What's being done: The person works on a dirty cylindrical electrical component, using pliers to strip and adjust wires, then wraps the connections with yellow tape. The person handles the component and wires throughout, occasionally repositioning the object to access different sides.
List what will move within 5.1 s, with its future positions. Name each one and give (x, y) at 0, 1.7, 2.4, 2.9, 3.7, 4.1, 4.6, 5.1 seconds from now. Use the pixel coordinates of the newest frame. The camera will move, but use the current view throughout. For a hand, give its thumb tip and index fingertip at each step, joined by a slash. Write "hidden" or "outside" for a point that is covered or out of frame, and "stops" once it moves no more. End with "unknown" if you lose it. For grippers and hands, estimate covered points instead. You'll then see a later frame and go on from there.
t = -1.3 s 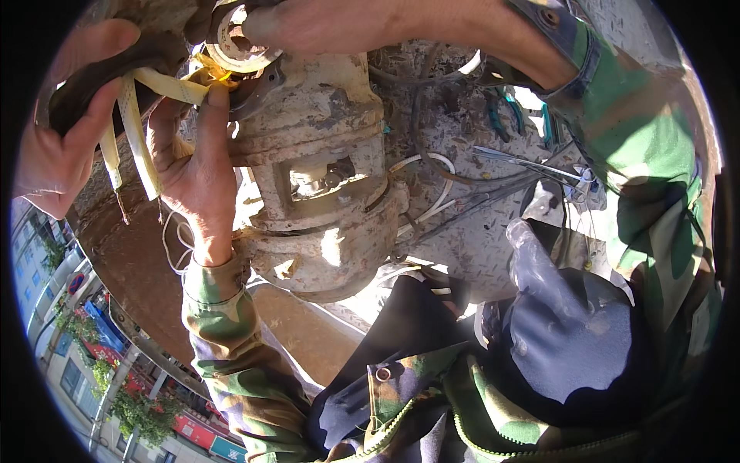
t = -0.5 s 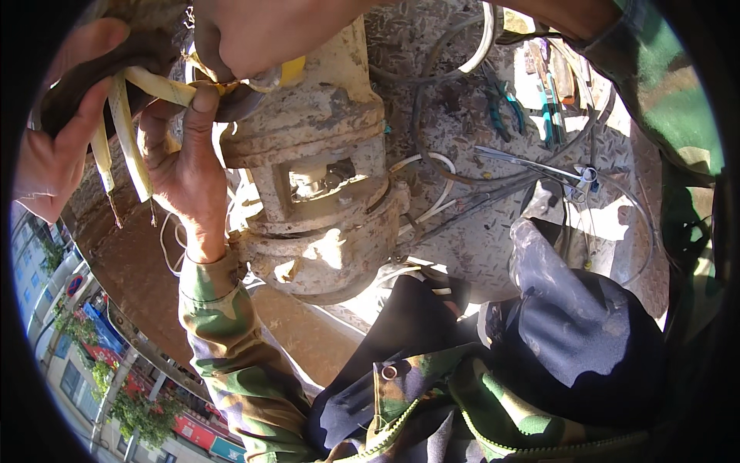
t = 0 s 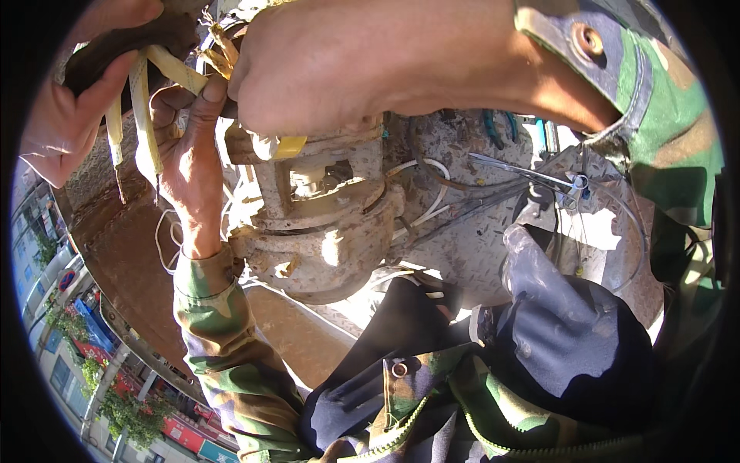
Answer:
yellow tape roll: (280, 146) (208, 91) (224, 75) (202, 85) (192, 76) (205, 76) (232, 35) outside
motor lead wires with bare copper ends: (220, 52) hidden hidden (232, 77) (236, 71) (243, 64) (253, 37) (265, 37)
left hand: (196, 101)/(186, 93) (200, 119)/(185, 72) (179, 124)/(162, 87) (164, 134)/(161, 84) (158, 116)/(155, 72) (161, 119)/(164, 82) (165, 74)/(182, 43) (206, 59)/(207, 50)
right hand: (262, 137)/(296, 129) (267, 80)/(252, 55) (259, 65)/(220, 66) (256, 65)/(215, 72) (249, 52)/(227, 54) (243, 49)/(242, 27) (259, 13)/(265, 2) (278, 1)/outside

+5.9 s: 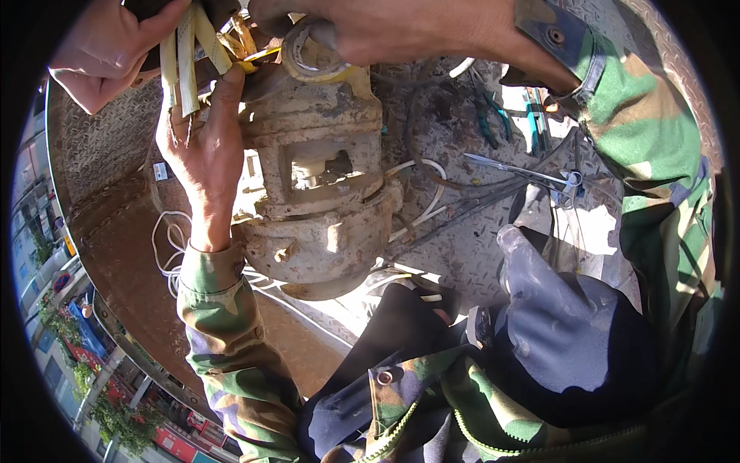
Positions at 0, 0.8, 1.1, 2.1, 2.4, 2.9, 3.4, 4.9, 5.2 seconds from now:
yellow tape roll: (316, 52) (258, 130) (323, 60) (474, 153) (481, 148) (486, 139) stops
domed metal cap with cable stub and wires: (179, 9) (179, 9) (179, 9) (179, 9) (179, 9) (179, 9) (179, 9) (172, 151) (172, 178)
motor lead wires with bare copper ends: (239, 42) hidden hidden hidden hidden hidden hidden (236, 33) (222, 47)
left hand: (232, 72)/(211, 57) (274, 76)/(266, 44) (295, 51)/(289, 19) (260, 71)/(241, 41) (239, 82)/(230, 56) (246, 86)/(233, 63) (278, 54)/(259, 42) (146, 208)/(177, 146) (150, 241)/(168, 180)
right hand: (324, 35)/(297, 26) (326, 75)/(313, 76) (366, 32)/(348, 30) (481, 155)/(462, 130) (488, 151)/(472, 130) (502, 147)/(484, 127) outside (290, 272)/(229, 190) (275, 56)/(254, 42)

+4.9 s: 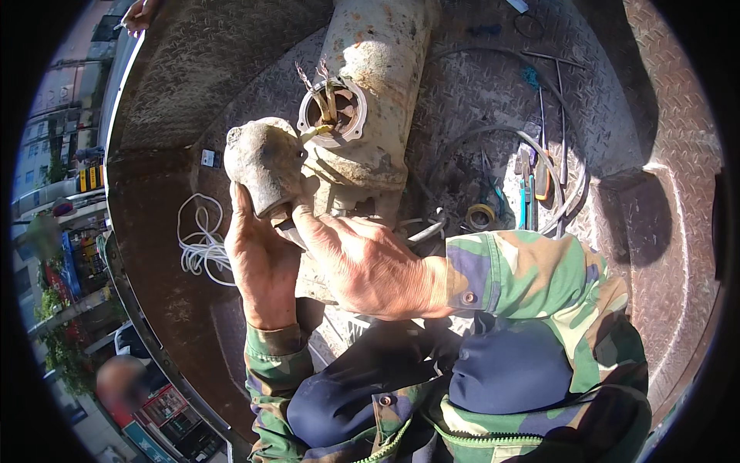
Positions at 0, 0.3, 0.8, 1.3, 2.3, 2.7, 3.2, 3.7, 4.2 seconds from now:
domed metal cap with cable stub and wires: (266, 164) (251, 178) (256, 146) (242, 154) (269, 193) (297, 195) (314, 187) (321, 198) (324, 176)
motor lead wires with bare copper ends: (325, 98) (313, 105) (314, 86) (306, 102) (322, 100) stops
left hand: (231, 192)/(262, 159) (223, 214)/(246, 178) (219, 185)/(244, 147) (208, 186)/(232, 148) (242, 238)/(265, 198) (301, 238)/(285, 199) (278, 176)/(326, 170) (320, 209)/(338, 205) (313, 198)/(362, 200)
right hand: (319, 266)/(302, 204) (347, 127)/(336, 110) (324, 132)/(319, 116) (318, 133)/(302, 111) (331, 143)/(345, 142) (327, 156)/(329, 180) (360, 157)/(362, 171) (352, 181)/(363, 189) (349, 179)/(361, 191)

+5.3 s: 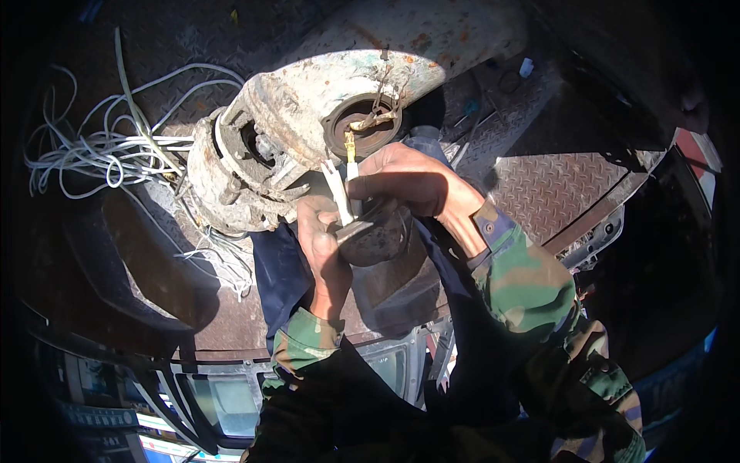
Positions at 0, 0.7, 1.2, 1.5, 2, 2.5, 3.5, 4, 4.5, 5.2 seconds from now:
domed metal cap with cable stub and wires: (372, 235) (354, 238) (343, 239) (345, 241) (353, 234) (345, 236) (351, 237) (337, 237) (336, 230) (354, 221)
left hand: (315, 233)/(335, 210) (278, 213)/(335, 182) (270, 219)/(322, 186) (270, 218)/(306, 185) (276, 210)/(335, 178) (270, 220)/(328, 183) (279, 222)/(317, 177) (265, 226)/(288, 191) (258, 206)/(321, 175) (343, 200)/(303, 197)
right hand: (351, 193)/(353, 199) (347, 200)/(329, 190) (341, 191)/(340, 197) (333, 170)/(333, 177) (349, 174)/(349, 188) (336, 164)/(329, 175) (350, 176)/(342, 185) (345, 164)/(341, 174) (353, 163)/(349, 175) (362, 153)/(353, 148)

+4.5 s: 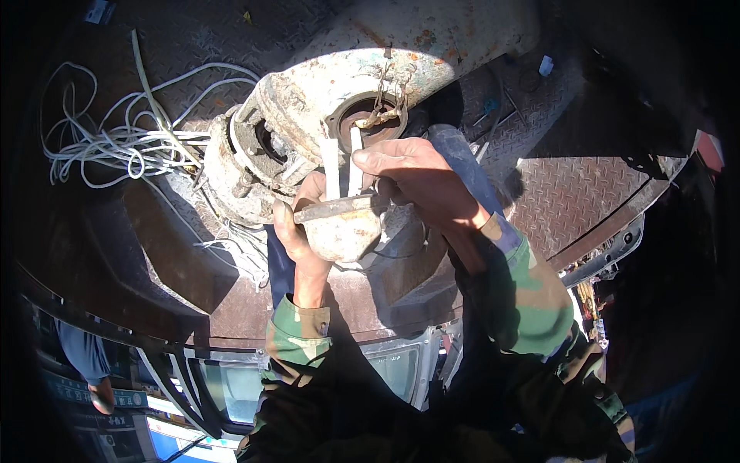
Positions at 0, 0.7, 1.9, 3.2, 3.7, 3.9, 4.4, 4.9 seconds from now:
domed metal cap with cable stub and wires: (341, 227) (355, 219) (387, 219) (326, 190) (325, 176) (327, 169) (315, 169) (307, 176)
left hand: (265, 202)/(330, 172) (340, 198)/(309, 194) (399, 226)/(345, 215) (311, 203)/(307, 145) (363, 192)/(368, 173) (371, 200)/(377, 182) (347, 204)/(351, 185) (340, 196)/(335, 184)
right hand: (358, 161)/(356, 173) (360, 152)/(356, 147) (387, 154)/(378, 142) (363, 175)/(367, 155) (404, 180)/(408, 175) (408, 197)/(412, 189) (396, 187)/(400, 184) (362, 200)/(369, 188)

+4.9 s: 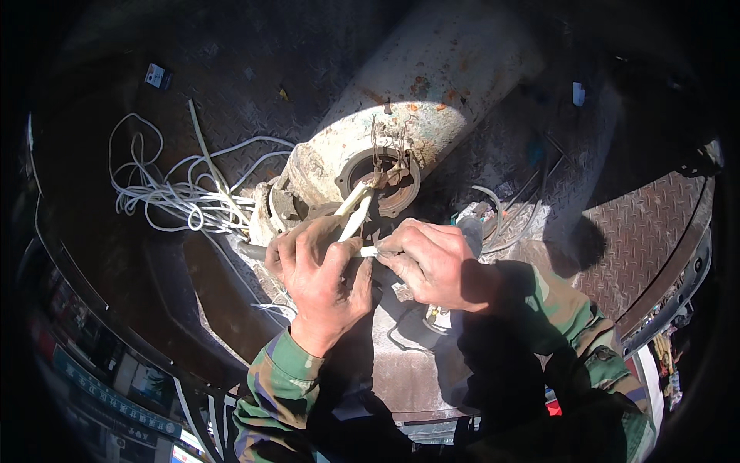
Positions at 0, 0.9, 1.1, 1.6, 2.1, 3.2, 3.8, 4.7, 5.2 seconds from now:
domed metal cap with cable stub and wires: (330, 237) (325, 216) (319, 222) (318, 220) (299, 229) (306, 222) (303, 231) (300, 248) (295, 233)
motor lead wires with bare copper ends: (387, 171) (387, 171) (375, 152) (392, 178) (385, 171) (381, 165) (403, 212) (405, 206) (409, 204)
left hand: (365, 260)/(356, 246) (363, 244)/(369, 235) (360, 248)/(365, 236) (373, 241)/(374, 218) (390, 213)/(400, 195) (384, 214)/(392, 201) (379, 217)/(387, 207) (383, 210)/(398, 195) (387, 207)/(393, 190)
right hand: (384, 263)/(388, 250) (402, 218)/(397, 211) (392, 108)/(422, 109) (421, 194)/(423, 186) (430, 217)/(423, 220) (417, 225)/(408, 213) (419, 211)/(415, 218) (488, 210)/(493, 205) (468, 214)/(481, 203)

